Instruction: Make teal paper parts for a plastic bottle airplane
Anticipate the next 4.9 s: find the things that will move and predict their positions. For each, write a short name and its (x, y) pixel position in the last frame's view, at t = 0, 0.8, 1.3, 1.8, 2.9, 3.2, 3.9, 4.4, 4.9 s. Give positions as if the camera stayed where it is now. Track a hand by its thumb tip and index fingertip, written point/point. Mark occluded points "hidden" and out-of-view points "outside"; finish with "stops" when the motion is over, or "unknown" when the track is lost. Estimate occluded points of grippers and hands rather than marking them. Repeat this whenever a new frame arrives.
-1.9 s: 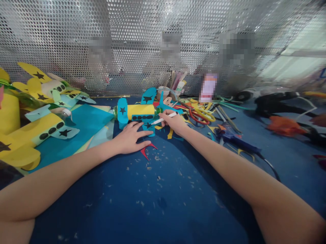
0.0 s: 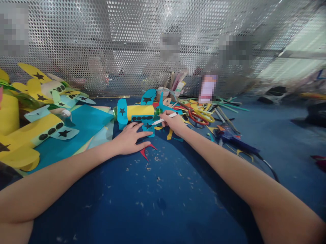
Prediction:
white marker pen: (164, 119) (166, 117) (165, 119) (170, 115) (164, 119) stops
right hand: (160, 115)/(164, 119) (161, 112)/(165, 118) (160, 114)/(164, 119) (171, 102)/(166, 113) (159, 114)/(165, 119) stops

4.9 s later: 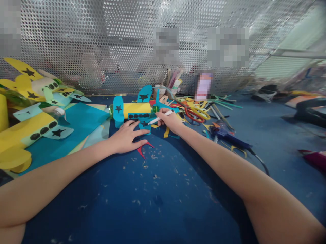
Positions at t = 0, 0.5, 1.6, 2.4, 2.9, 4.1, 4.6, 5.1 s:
white marker pen: (160, 117) (161, 117) (161, 117) (161, 118) (161, 118) (161, 118) (161, 118) (170, 110)
right hand: (154, 113)/(160, 117) (156, 113)/(160, 117) (155, 114)/(160, 117) (156, 114)/(160, 117) (156, 114)/(160, 117) (156, 114)/(161, 117) (156, 114)/(161, 117) (175, 95)/(168, 108)

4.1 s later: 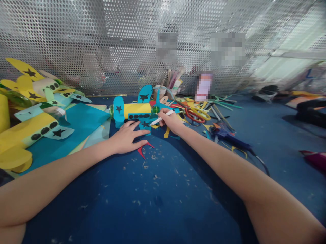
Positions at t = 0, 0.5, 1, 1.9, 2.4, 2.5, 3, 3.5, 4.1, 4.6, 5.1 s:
white marker pen: (161, 118) (161, 118) (170, 111) (159, 118) (156, 123) (153, 127) (173, 105) (179, 106) (153, 124) (146, 128) (135, 116)
left hand: (147, 141)/(149, 133) (147, 141)/(149, 133) (147, 141)/(150, 130) (119, 114)/(118, 111) (121, 118)/(121, 112) (123, 119)/(122, 114) (121, 117)/(123, 117) (120, 118)/(121, 116) (128, 129)/(128, 116) (120, 117)/(115, 107) (121, 112)/(122, 102)
right hand: (157, 114)/(161, 117) (156, 114)/(161, 117) (176, 96)/(168, 109) (152, 117)/(153, 114) (150, 124)/(148, 121) (148, 130)/(146, 127) (182, 94)/(175, 105) (170, 98)/(172, 98) (146, 121)/(146, 121) (138, 126)/(138, 126) (131, 113)/(132, 114)

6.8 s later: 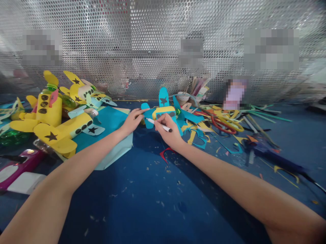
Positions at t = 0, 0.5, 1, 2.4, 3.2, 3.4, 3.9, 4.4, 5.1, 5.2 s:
left hand: (142, 115)/(149, 111) (142, 114)/(148, 110) (142, 114)/(148, 110) (144, 113)/(148, 109) (144, 113)/(147, 110) (143, 113)/(148, 110) (143, 114)/(148, 110) (146, 120)/(147, 110) stops

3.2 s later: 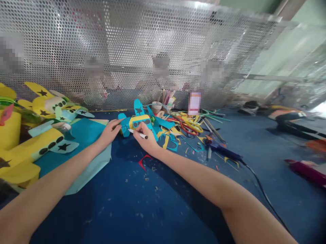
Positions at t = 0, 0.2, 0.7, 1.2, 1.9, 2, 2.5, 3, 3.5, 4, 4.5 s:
yellow bottle airplane with teal wings: (139, 122) (138, 122) (137, 122) (138, 123) (137, 123) (136, 123) (136, 122) (119, 107) (97, 100) outside (85, 103)
white marker pen: (139, 134) (138, 133) (138, 134) (138, 134) (136, 134) (136, 134) (135, 134) (142, 131) (132, 142) (129, 141) hidden
teal paper sheet: (81, 139) (81, 139) (81, 139) (81, 139) (81, 139) (81, 139) (81, 139) (81, 139) (81, 139) (81, 139) (74, 156)
left hand: (121, 124)/(124, 120) (121, 124)/(125, 121) (121, 125)/(125, 121) (124, 131)/(124, 121) (123, 131)/(124, 121) (123, 131)/(124, 121) (124, 132)/(125, 120) (117, 118)/(115, 112) (96, 104)/(96, 103) (42, 93)/(19, 77) (110, 135)/(102, 127)
right hand: (134, 131)/(139, 133) (134, 132)/(138, 133) (134, 131)/(139, 133) (133, 131)/(138, 133) (131, 132)/(137, 133) (131, 132)/(136, 133) (131, 130)/(137, 133) (138, 128)/(136, 128) (125, 144)/(125, 145) (124, 144)/(123, 144) (151, 129)/(149, 127)

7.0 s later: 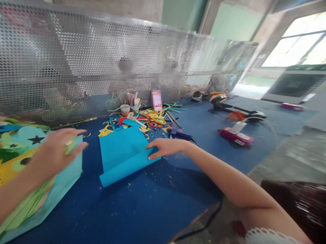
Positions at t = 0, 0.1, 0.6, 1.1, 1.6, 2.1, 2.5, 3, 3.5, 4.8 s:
left hand: (79, 161)/(84, 145) (108, 164)/(110, 145) (118, 169)/(118, 156) (120, 187)/(121, 186) (114, 172)/(111, 156) (116, 176)/(121, 173) (116, 177)/(121, 174) (115, 177)/(121, 174) (112, 179)/(129, 178) (116, 177)/(121, 166)
right hand: (149, 160)/(147, 156) (148, 160)/(145, 155) (146, 160)/(141, 148) (159, 171)/(156, 168) (149, 157)/(159, 152) (150, 160)/(160, 155) (150, 160)/(160, 156) (151, 161)/(156, 154) (151, 161)/(151, 151) (156, 162)/(163, 161)

